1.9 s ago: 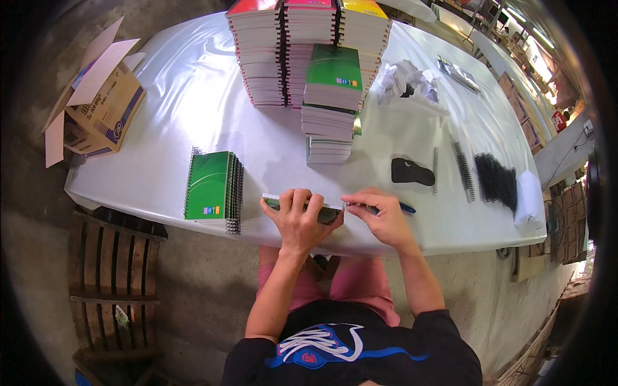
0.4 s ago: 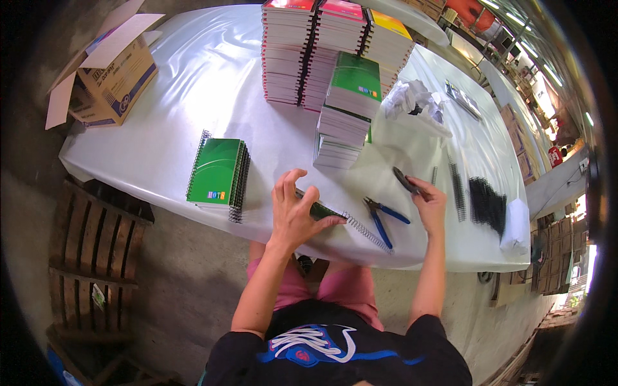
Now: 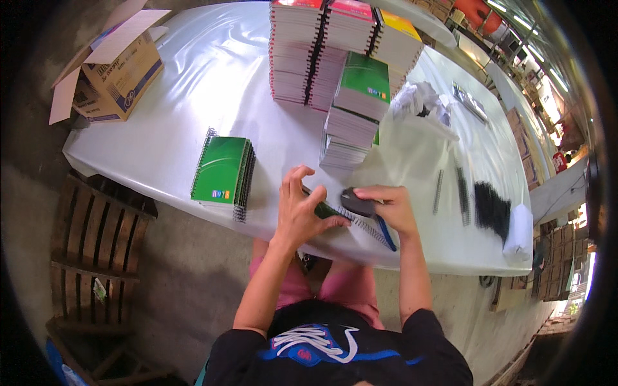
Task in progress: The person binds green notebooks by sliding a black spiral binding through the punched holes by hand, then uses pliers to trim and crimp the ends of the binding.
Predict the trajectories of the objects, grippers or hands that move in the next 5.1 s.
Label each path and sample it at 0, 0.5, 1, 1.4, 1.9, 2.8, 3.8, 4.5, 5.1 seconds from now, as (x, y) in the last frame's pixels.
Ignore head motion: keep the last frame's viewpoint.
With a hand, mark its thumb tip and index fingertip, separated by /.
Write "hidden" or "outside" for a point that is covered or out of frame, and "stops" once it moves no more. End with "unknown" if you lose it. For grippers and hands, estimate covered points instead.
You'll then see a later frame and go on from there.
black rubber pad: (359, 203) (365, 213) (329, 205) (329, 210) (371, 182) (318, 194) (370, 169) (329, 217) (343, 197)
green notebook: (323, 208) (320, 204) (327, 211) (332, 216) (331, 213) (347, 205) (342, 227) (341, 202) (340, 218)
black spiral coil: (368, 229) (358, 220) (356, 222) (353, 223) (339, 207) (355, 199) (350, 221) (352, 191) (353, 213)
left hand: (345, 220)/(320, 197) (341, 219)/(316, 190) (338, 217)/(302, 181) (338, 218)/(303, 183) (333, 209)/(305, 181) (323, 209)/(312, 191) (335, 216)/(314, 193) (310, 207)/(312, 203) (308, 202)/(308, 196)
right hand: (371, 205)/(359, 195) (364, 209)/(350, 198) (349, 201)/(339, 191) (343, 199)/(331, 188) (380, 188)/(373, 171) (325, 216)/(331, 188) (370, 194)/(368, 178) (335, 235)/(341, 215) (352, 202)/(342, 189)

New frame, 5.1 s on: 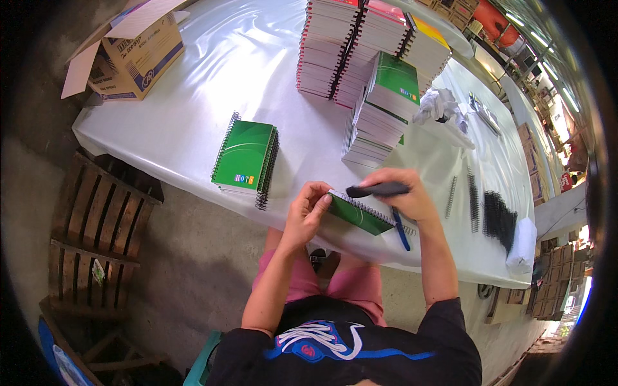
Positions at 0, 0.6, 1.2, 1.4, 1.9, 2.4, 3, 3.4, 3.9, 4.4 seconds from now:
black rubber pad: (378, 190) (376, 187) (415, 182) stops
blue-handled pliers: (401, 228) (401, 228) (401, 212) (401, 227) (356, 245) (381, 222) (389, 212) stops
green notebook: (359, 214) (360, 216) (350, 203) (332, 203) (314, 182) (304, 184) (252, 191) (250, 153) (243, 151) (243, 151)
black spiral coil: (372, 210) (366, 213) (352, 198) (342, 197) (334, 183) (312, 177) (261, 163) (227, 145) (267, 157) (267, 157)
left hand: (329, 197)/(329, 190) (330, 200)/(330, 192) (333, 202)/(328, 195) (324, 205)/(310, 197) (327, 213)/(318, 206) (293, 203)/(272, 199) (212, 200)/(185, 178) (218, 172)/(221, 156) (203, 184)/(187, 169) (303, 171)/(283, 140)
right hand: (374, 199)/(365, 185) (380, 193)/(377, 179) (398, 227)/(409, 206) (387, 233)/(398, 205) (342, 264)/(342, 234) (373, 235)/(379, 210) (273, 182)/(247, 147) (260, 151)/(285, 119) (387, 87)/(428, 67) (415, 102)/(416, 100)

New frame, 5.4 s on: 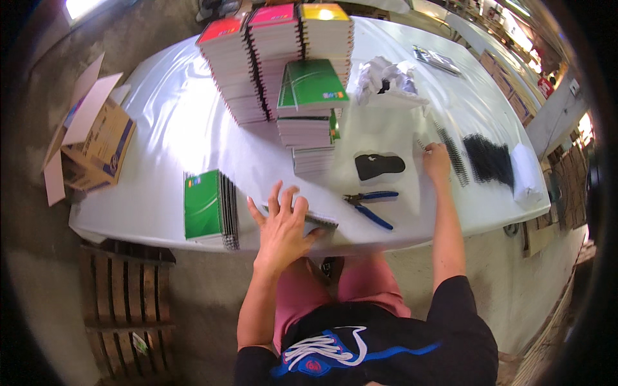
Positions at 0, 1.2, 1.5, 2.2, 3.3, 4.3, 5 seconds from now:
black rubber pad: (380, 166) (380, 166) (380, 166) (350, 221) (323, 228) (379, 155) (392, 158)
blue-handled pliers: (369, 204) (369, 204) (369, 204) (369, 204) (369, 204) (369, 204) (315, 238)
green notebook: (307, 219) (311, 210) (312, 211) (313, 229) (302, 226) (320, 223) (290, 207)
black spiral coil: (425, 147) (354, 208) (350, 210) (364, 236) (354, 236) (319, 213) (292, 198)
left hand: (318, 232)/(301, 211) (342, 215)/(315, 197) (339, 218)/(316, 198) (330, 234)/(305, 221) (328, 233)/(293, 214) (304, 219)/(286, 220) (287, 225)/(274, 210)
right hand: (423, 151)/(428, 148) (351, 210)/(345, 202) (353, 215)/(342, 202) (346, 220)/(336, 218) (336, 218)/(320, 210) (394, 169)/(387, 151) (307, 252)/(301, 229)

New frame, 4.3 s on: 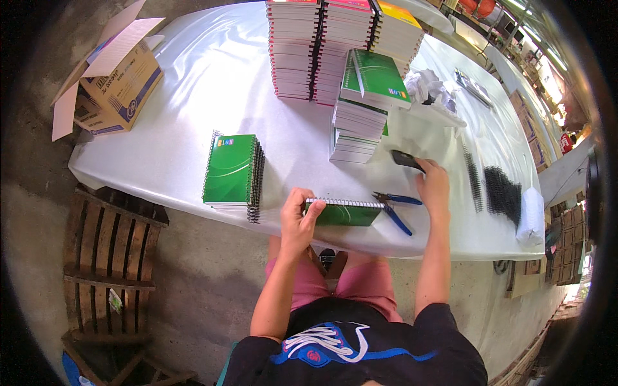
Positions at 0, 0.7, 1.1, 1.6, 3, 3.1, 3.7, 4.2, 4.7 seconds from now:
blue-handled pliers: (395, 207) (344, 226) (335, 254) (411, 211) stops
green notebook: (343, 213) (323, 191) (320, 184) (295, 196) (226, 168) stops
green notebook: (380, 76) (380, 76) (380, 76) (380, 76) (380, 76) (380, 76) (376, 59) (326, 206) (321, 208)
black spiral coil: (346, 203) (329, 181) (330, 178) (287, 177) (206, 165) stops
black spiral coil: hidden hidden hidden hidden hidden hidden hidden (468, 170) (455, 145)
left hand: (329, 206)/(310, 203) (314, 208)/(308, 190) (314, 212)/(310, 198) (245, 215)/(244, 194) (202, 209)/(178, 196) (182, 218)/(162, 206) (335, 129)/(293, 92) (331, 209)/(331, 201) (350, 210)/(329, 202)
right hand: (419, 177)/(416, 159) (334, 240)/(336, 215) (334, 247)/(323, 234) (372, 207)/(379, 184) (303, 104)/(323, 67) (379, 69)/(409, 61) (381, 75)/(402, 71) (460, 176)/(470, 166) (458, 164)/(457, 141)

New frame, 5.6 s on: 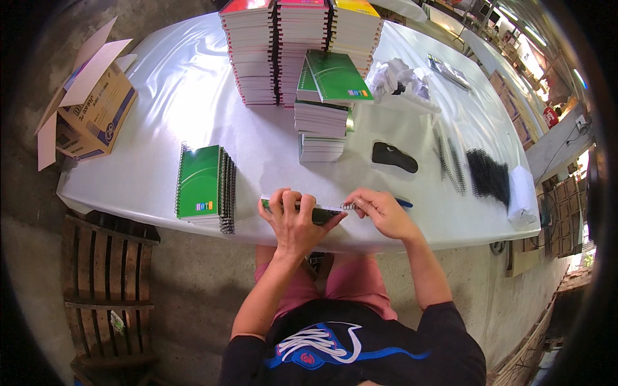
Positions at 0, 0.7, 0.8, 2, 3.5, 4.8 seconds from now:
black rubber pad: (394, 157) (394, 157) (394, 157) (356, 197) (411, 163) (411, 163)
blue-handled pliers: (401, 203) (401, 203) (401, 203) (401, 203) (401, 203) (381, 198)
green notebook: (304, 210) (304, 208) (305, 208) (314, 213) (315, 193) (267, 196)
black spiral coil: (351, 207) (349, 207) (349, 207) (349, 213) (318, 185) (257, 183)
left hand: (342, 214)/(311, 203) (340, 211)/(316, 200) (341, 210)/(316, 200) (332, 219)/(305, 202) (300, 201)/(291, 195) (238, 214)/(213, 208)
right hand: (355, 202)/(347, 203) (347, 204)/(340, 203) (348, 204)/(341, 199) (365, 203)/(350, 194) (389, 210)/(398, 183) (372, 206)/(378, 185)

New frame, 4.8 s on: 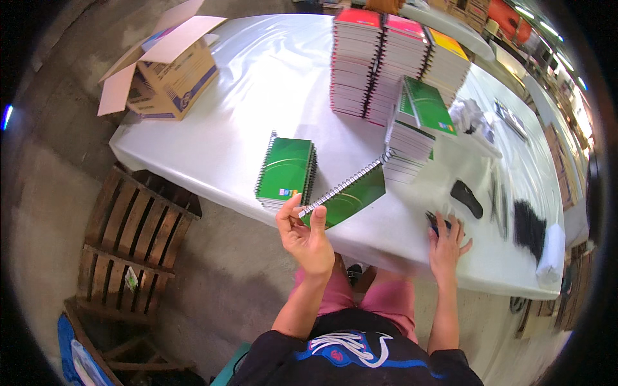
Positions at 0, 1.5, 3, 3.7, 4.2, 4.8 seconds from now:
green notebook: (348, 198) (289, 171) (282, 168) stops
green notebook: (429, 106) (429, 106) (358, 217) (357, 221) (359, 220) (365, 229)
black spiral coil: (344, 184) (310, 175) (299, 175) stops
black spiral coil: hidden hidden (490, 185) (419, 226) (412, 227) (420, 246)
left hand: (320, 208)/(296, 197) (254, 194)/(258, 174) (385, 225)/(366, 215) (390, 228)/(379, 215) (385, 231)/(376, 210) (389, 238)/(370, 219)
right hand: (427, 231)/(436, 212) (306, 129)/(303, 131) (493, 201)/(494, 191) (404, 229)/(402, 214) (406, 221)/(403, 208) (463, 214)/(463, 193)

